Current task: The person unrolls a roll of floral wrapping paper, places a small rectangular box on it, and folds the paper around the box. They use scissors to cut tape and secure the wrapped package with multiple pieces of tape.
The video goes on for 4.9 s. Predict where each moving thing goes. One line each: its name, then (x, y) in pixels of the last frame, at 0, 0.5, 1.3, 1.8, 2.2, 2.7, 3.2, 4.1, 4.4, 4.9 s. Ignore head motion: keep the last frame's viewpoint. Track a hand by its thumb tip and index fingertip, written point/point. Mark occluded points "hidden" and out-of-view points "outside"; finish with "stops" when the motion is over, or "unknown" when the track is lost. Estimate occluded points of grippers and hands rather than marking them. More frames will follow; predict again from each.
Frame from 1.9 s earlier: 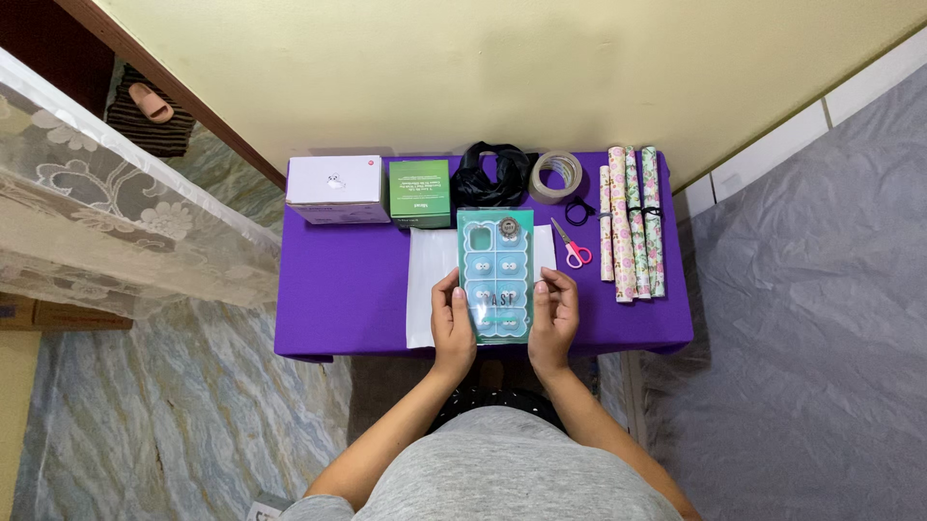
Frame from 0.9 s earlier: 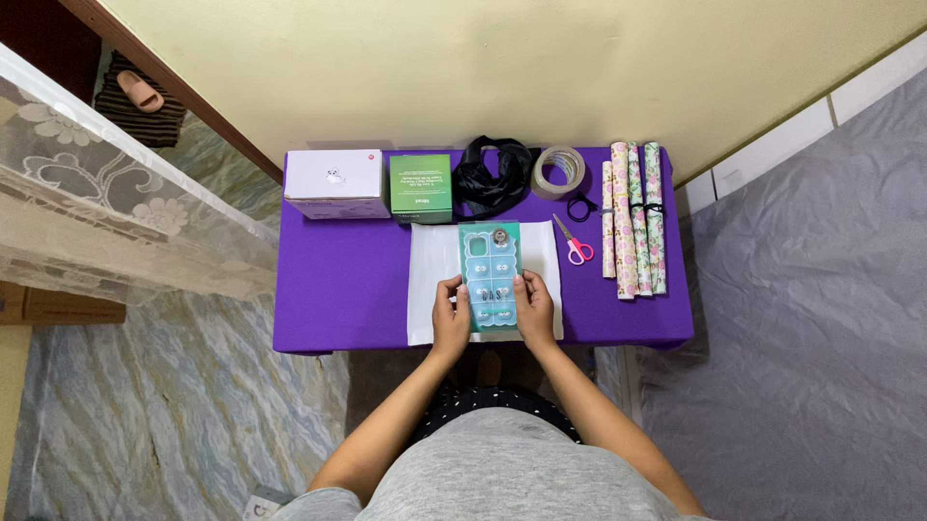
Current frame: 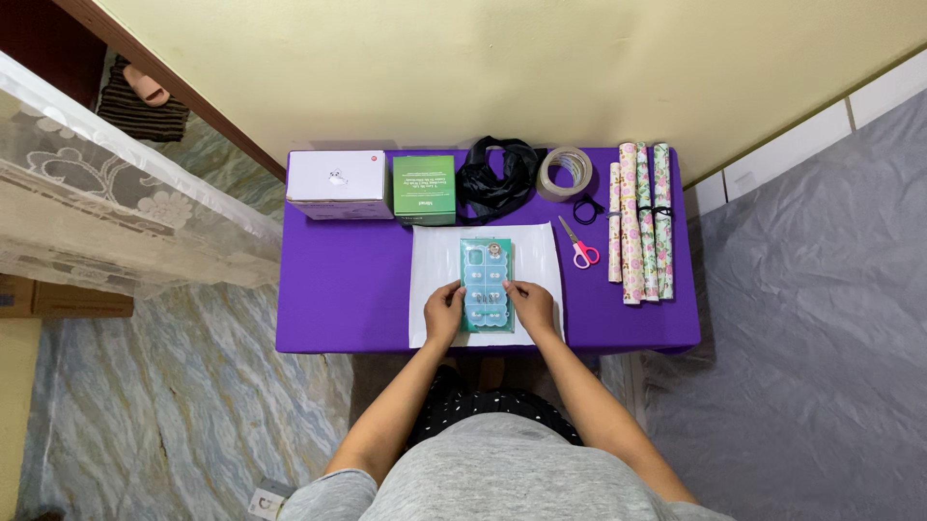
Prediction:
teal phone case package: (487, 285) (487, 280) (491, 279) (504, 271) stops
floral wrapping paper sheet: (485, 287) (485, 287) (485, 287) (492, 278) (503, 280) (509, 281) (511, 285) (513, 285) (514, 281) (520, 270)
left hand: (463, 289)/(459, 283) (464, 288)/(460, 283) (463, 284)/(457, 280) (422, 284)/(412, 285) (444, 284)/(444, 286) (483, 287)/(475, 287) (474, 290)/(471, 273) (476, 302)/(472, 277) (474, 253)/(472, 244) (485, 221)/(492, 216)

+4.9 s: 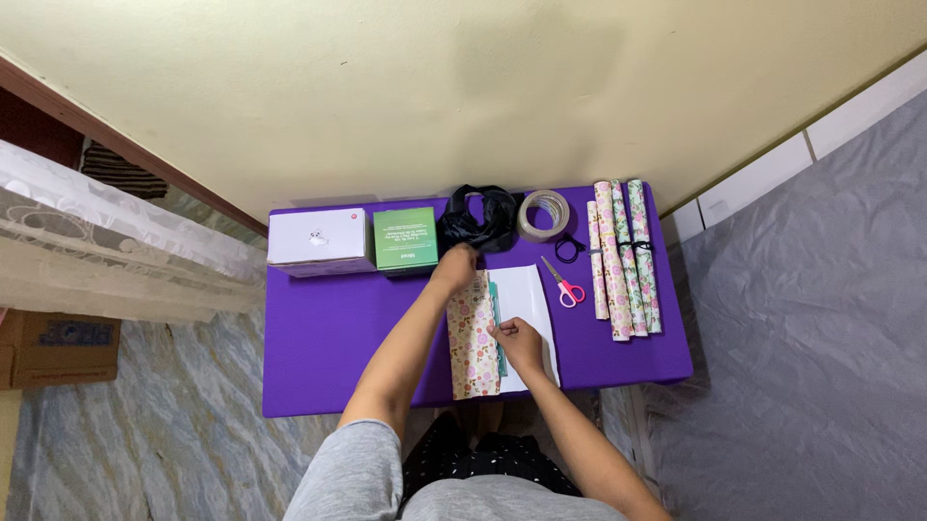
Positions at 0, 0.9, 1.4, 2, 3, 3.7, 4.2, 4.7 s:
teal phone case package: (495, 313) (495, 313) (495, 313) (487, 331) (460, 319) (455, 326) (460, 334) (454, 335)
floral wrapping paper sheet: (498, 330) (493, 330) (494, 330) (491, 333) (481, 327) (479, 328) stops
left hand: (471, 261)/(478, 255) (452, 320)/(444, 297) (456, 346)/(443, 315) (455, 351)/(456, 326) (472, 379)/(463, 353) (458, 361)/(446, 353) (442, 355)/(423, 350) (436, 359)/(411, 355)
right hand: (486, 326)/(499, 332) (485, 327)/(496, 331) (485, 327)/(494, 333) (482, 330)/(492, 333) (478, 330)/(484, 325) (474, 333)/(477, 326) (478, 341)/(481, 337) (469, 337)/(470, 334)

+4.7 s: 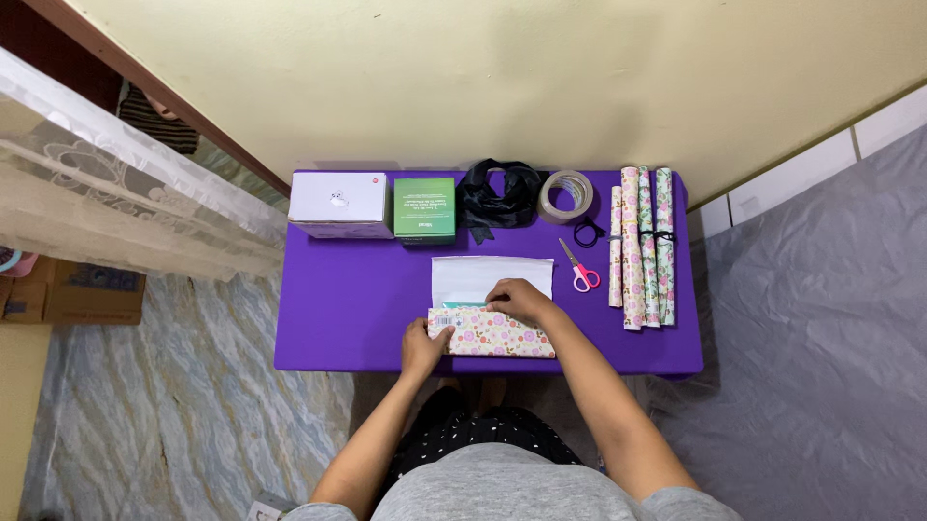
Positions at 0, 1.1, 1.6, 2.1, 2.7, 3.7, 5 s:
clear tape roll: (566, 192) (567, 192) (569, 194) (554, 255) (544, 301) (500, 325) (488, 352)
left hand: (452, 329)/(426, 324) (450, 327)/(427, 326) (451, 329)/(431, 329) (451, 331)/(436, 312) (457, 323)/(453, 317) (506, 352)/(510, 316) (490, 375)/(502, 360)
right hand: (486, 310)/(488, 307) (567, 222)/(574, 200) (566, 218)/(568, 207) (552, 275)/(553, 272) (543, 329)/(544, 316) (523, 338)/(513, 335) (527, 346)/(519, 339)

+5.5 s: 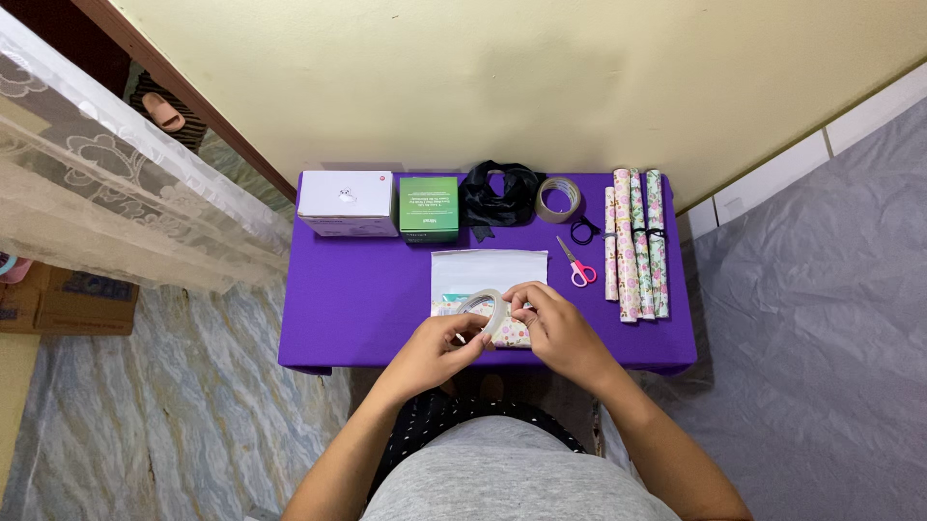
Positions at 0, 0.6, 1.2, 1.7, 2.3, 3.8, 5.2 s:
clear tape roll: (481, 317) (470, 331) (478, 339) (458, 353) (468, 390) (474, 373) (470, 374)
pink-handled scissors: (575, 263) (575, 263) (575, 263) (575, 263) (575, 263) (571, 265) (549, 340)
left hand: (486, 338)/(494, 332) (484, 350)/(469, 357) (477, 356)/(482, 347) (476, 349)/(471, 333) (483, 390)/(510, 307) (486, 367)/(488, 289) (490, 378)/(505, 301)
right hand: (520, 311)/(519, 311) (535, 304)/(531, 301) (528, 306)/(534, 300) (533, 294)/(544, 276) (515, 307)/(525, 290) (577, 276)/(583, 261) (560, 364)/(555, 351)

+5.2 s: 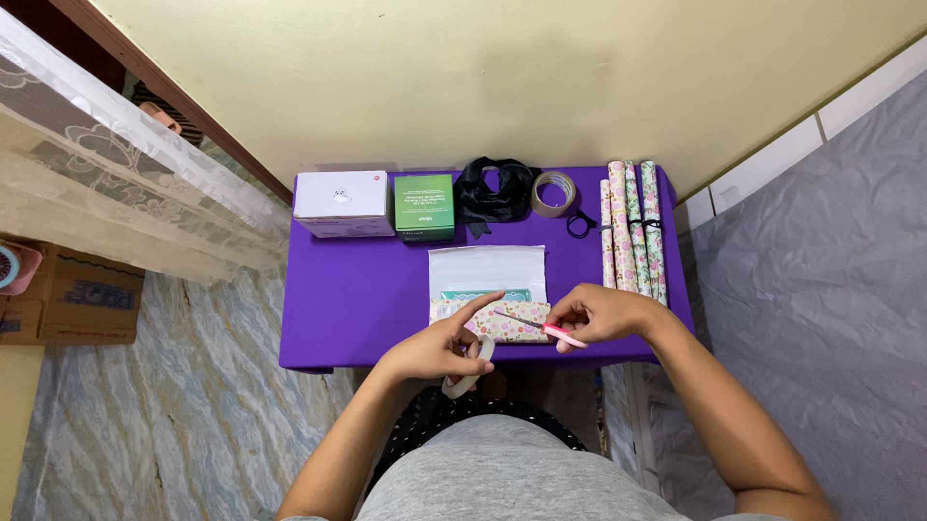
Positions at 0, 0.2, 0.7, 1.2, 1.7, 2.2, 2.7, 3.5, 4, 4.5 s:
clear tape roll: (468, 366) (470, 368) (470, 368) (466, 365) (465, 364) (466, 363) (472, 366) (478, 360) (481, 357) (389, 296)
pink-handled scissors: (545, 329) (544, 329) (545, 328) (563, 282) (578, 274) (579, 263) stops
left hand: (489, 370)/(501, 293) (492, 370)/(504, 293) (492, 370)/(501, 291) (487, 367)/(495, 286) (484, 363)/(485, 284) (484, 364)/(493, 292) (491, 367)/(505, 303) (495, 364)/(510, 300) (496, 361)/(497, 297) (411, 312)/(402, 304)
right hand: (559, 354)/(553, 342) (557, 355)/(555, 345) (556, 351)/(559, 344) (565, 297)/(560, 284) (572, 285)/(586, 283) (546, 263)/(547, 264) (513, 304)/(508, 299) (514, 298)/(516, 296) (524, 287)/(527, 288) (549, 285)/(549, 288)

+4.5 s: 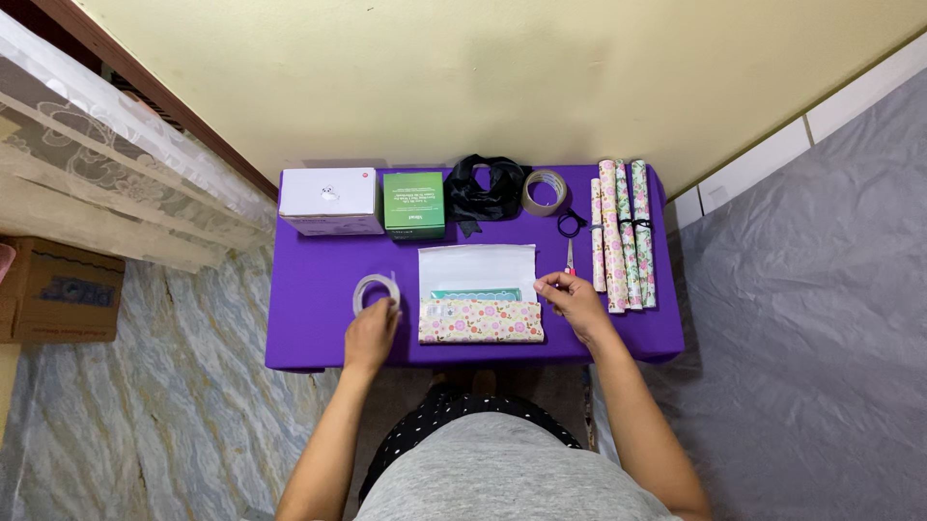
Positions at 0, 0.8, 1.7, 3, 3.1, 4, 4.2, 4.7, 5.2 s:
left hand: (399, 313)/(390, 305) (446, 307)/(425, 281) (452, 312)/(443, 287) (462, 322)/(462, 310) stops
right hand: (538, 286)/(538, 289) (509, 315)/(528, 258) (508, 311)/(516, 257) (476, 295)/(487, 282) (475, 289)/(484, 281) (481, 290)/(482, 285) (488, 291)/(487, 276) (503, 332)/(515, 298) (505, 334)/(508, 301)

